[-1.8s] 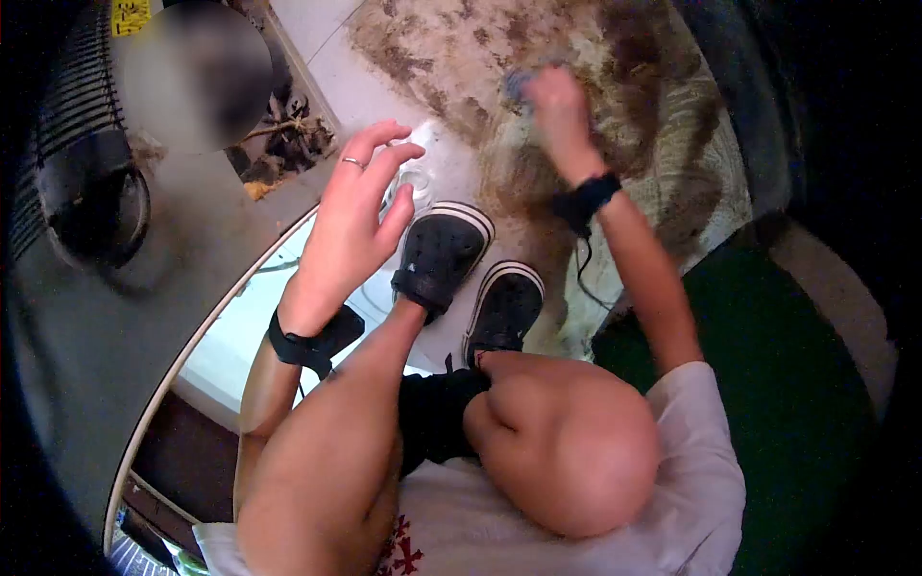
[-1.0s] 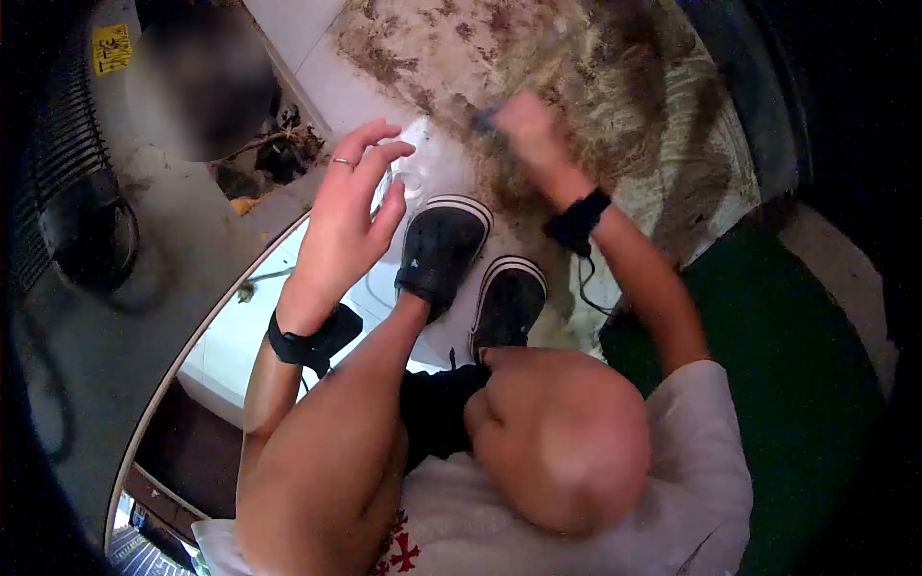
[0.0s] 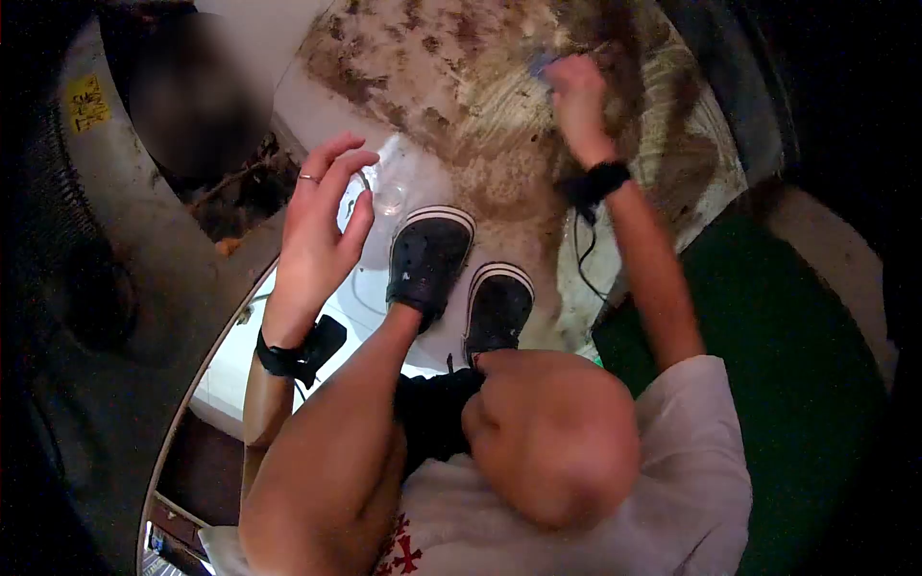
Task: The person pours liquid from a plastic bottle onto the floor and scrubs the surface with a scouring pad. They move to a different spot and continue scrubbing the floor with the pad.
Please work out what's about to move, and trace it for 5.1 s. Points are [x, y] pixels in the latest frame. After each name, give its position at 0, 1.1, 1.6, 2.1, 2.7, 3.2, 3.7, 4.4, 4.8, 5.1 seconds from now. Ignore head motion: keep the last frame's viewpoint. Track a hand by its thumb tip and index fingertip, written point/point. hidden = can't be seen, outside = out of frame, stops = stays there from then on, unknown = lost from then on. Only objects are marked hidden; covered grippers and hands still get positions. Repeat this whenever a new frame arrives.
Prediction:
blue-grey scouring pad: [543, 68] [506, 112] [516, 82] [489, 114] [516, 115] [521, 89] [516, 131] [478, 125] [525, 110] [527, 134]
left hand: [364, 199]/[375, 164] [356, 210]/[362, 177] [358, 211]/[364, 177] [364, 206]/[374, 173] [357, 211]/[365, 178] [368, 200]/[379, 162] [369, 203]/[379, 169] [374, 201]/[387, 168] [372, 206]/[385, 171] [390, 191]/[406, 156]
right hand: [558, 83]/[550, 73] [530, 123]/[513, 116] [538, 95]/[522, 86] [520, 116]/[501, 108] [530, 125]/[520, 120] [538, 106]/[531, 93] [531, 131]/[527, 117] [495, 120]/[490, 113] [539, 109]/[548, 113] [552, 122]/[559, 123]

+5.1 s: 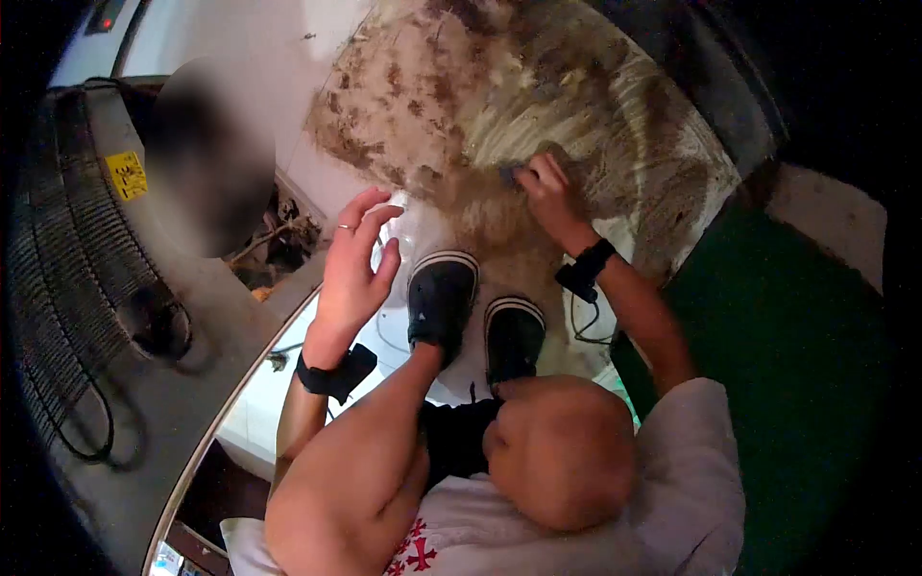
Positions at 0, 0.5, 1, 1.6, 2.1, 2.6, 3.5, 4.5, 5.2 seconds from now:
blue-grey scouring pad: [513, 174] [553, 169] [570, 99] [573, 90] [542, 71] [528, 130] [574, 69] [556, 57] [548, 73]
left hand: [390, 243]/[399, 213] [427, 219]/[437, 187] [396, 217]/[401, 187] [387, 213]/[386, 181] [414, 208]/[420, 177] [435, 209]/[446, 181] [397, 218]/[404, 189] [385, 218]/[391, 189] [390, 211]/[398, 182]
right hand: [533, 159]/[540, 159] [562, 179]/[562, 163] [582, 110]/[584, 102] [577, 85]/[575, 81] [552, 87]/[547, 78] [557, 130]/[551, 123] [571, 89]/[561, 85] [560, 78]/[556, 72] [559, 84]/[553, 84]

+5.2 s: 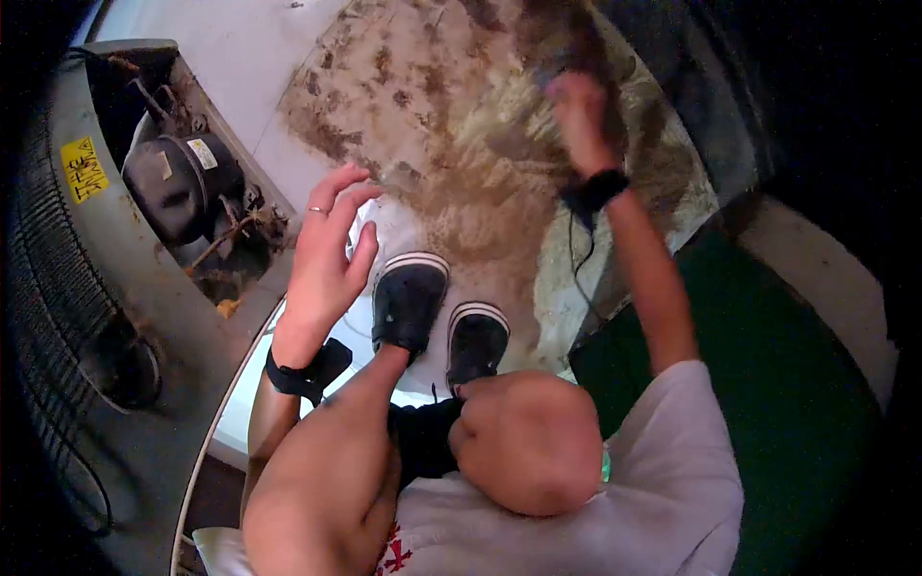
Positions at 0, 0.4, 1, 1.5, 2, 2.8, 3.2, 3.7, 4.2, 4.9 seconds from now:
blue-grey scouring pad: [549, 81] [537, 118] [582, 97] [588, 97] [557, 101] [575, 115] [607, 100] [568, 125] [599, 100] [649, 119]
left hand: [367, 225]/[379, 194] [359, 226]/[370, 192] [371, 218]/[385, 184] [369, 221]/[383, 189] [363, 223]/[374, 190] [372, 211]/[384, 180] [379, 214]/[394, 179] [386, 222]/[401, 187] [380, 224]/[395, 192] [364, 212]/[378, 176]
right hand: [559, 94]/[552, 94] [564, 113]/[555, 111] [589, 111]/[582, 100] [596, 110]/[588, 100] [579, 106]/[574, 104] [590, 122]/[590, 120] [600, 104]/[599, 109] [581, 137]/[578, 132] [600, 121]/[595, 108] [644, 121]/[642, 117]

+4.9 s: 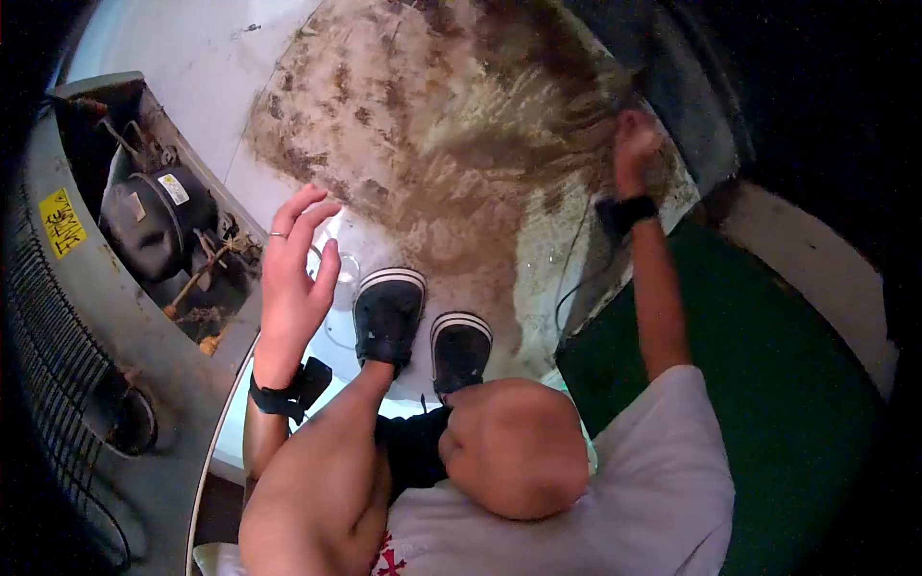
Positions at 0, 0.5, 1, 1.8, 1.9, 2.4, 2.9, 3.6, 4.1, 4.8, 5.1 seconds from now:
blue-grey scouring pad: [621, 115] [612, 72] [595, 39] [590, 101] [604, 52] [586, 69] [590, 87] [561, 97] [577, 57] [583, 68] [551, 87]
left hand: [327, 243]/[337, 207] [336, 236]/[346, 203] [344, 229]/[356, 196] [333, 191]/[336, 150] [327, 207]/[329, 171] [341, 198]/[344, 161] [324, 209]/[327, 175] [320, 211]/[324, 175] [320, 213]/[325, 177] [316, 212]/[318, 176] [307, 216]/[308, 185]
right hand: [616, 118]/[614, 114] [620, 72]/[620, 74] [604, 49]/[603, 48] [593, 101]/[593, 100] [608, 63]/[606, 64] [593, 72]/[592, 64] [594, 77]/[595, 77] [584, 100]/[579, 93] [579, 58]/[578, 55] [587, 63]/[584, 59] [571, 82]/[567, 81]

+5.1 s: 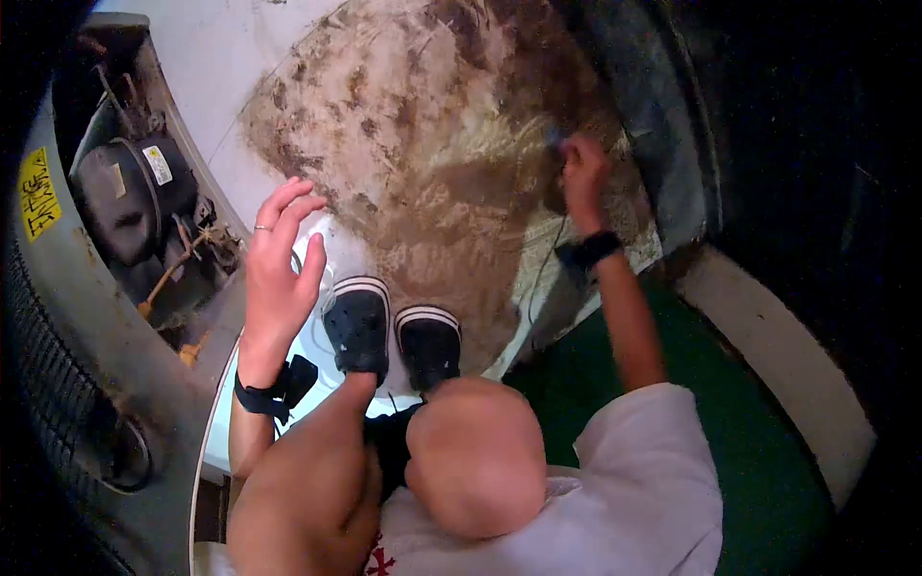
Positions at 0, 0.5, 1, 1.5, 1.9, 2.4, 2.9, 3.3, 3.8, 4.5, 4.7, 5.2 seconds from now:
blue-grey scouring pad: [556, 138] [595, 106] [550, 143] [597, 107] [590, 96] [549, 121] [576, 148] [562, 165] [561, 195] [413, 202] [426, 218] [419, 176]
left hand: [311, 239]/[319, 207] [304, 249]/[310, 214] [305, 245]/[313, 210] [297, 246]/[303, 211] [307, 230]/[316, 198] [300, 238]/[305, 204] [304, 250]/[309, 217] [323, 248]/[333, 217] [311, 295]/[318, 268] [323, 306]/[313, 261] [322, 310]/[309, 265] [323, 320]/[309, 274]
right hand: [576, 138]/[572, 136] [593, 110]/[591, 105] [570, 138]/[566, 136] [603, 113]/[600, 107] [592, 110]/[584, 95] [569, 125]/[567, 119] [585, 142]/[583, 139] [565, 171]/[563, 164] [552, 196]/[550, 195] [433, 211]/[430, 207] [443, 229]/[439, 224] [436, 182]/[435, 178]

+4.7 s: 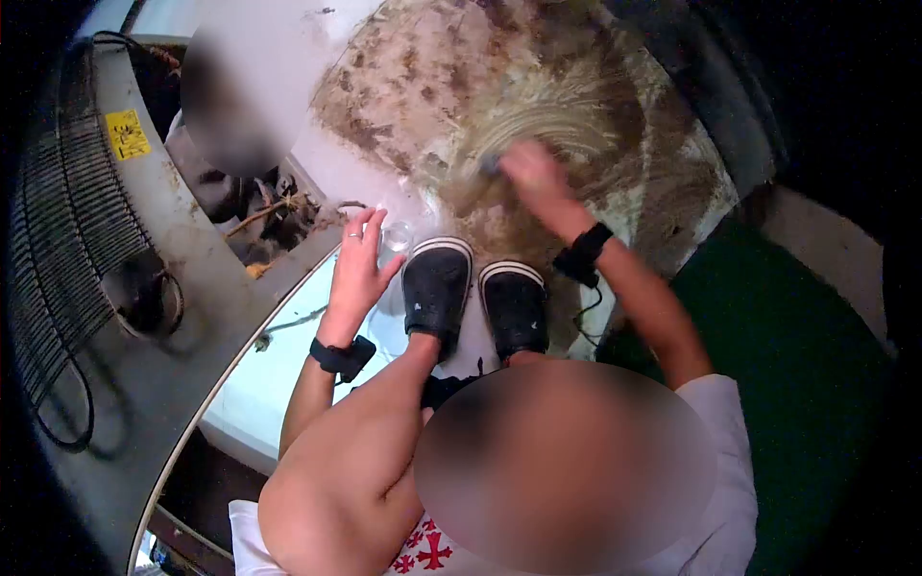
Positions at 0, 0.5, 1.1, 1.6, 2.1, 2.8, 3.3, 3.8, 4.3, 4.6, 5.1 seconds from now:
blue-grey scouring pad: [491, 163] [478, 124] [462, 169] [479, 117] [467, 115] [468, 113] [467, 113] [467, 112] [465, 117] [468, 119] [458, 150]
left hand: [398, 258]/[382, 209] [400, 268]/[383, 220] [388, 276]/[372, 231] [379, 279]/[360, 235] [386, 281]/[372, 236] stops
right hand: [509, 171]/[505, 168] [494, 126]/[493, 125] [482, 167]/[476, 166] [499, 127]/[492, 121] [490, 120]/[482, 112] [486, 117]/[480, 111] [490, 118]/[480, 110] [487, 115]/[476, 103] [484, 116]/[475, 111] [494, 118]/[480, 113] [484, 146]/[474, 145]

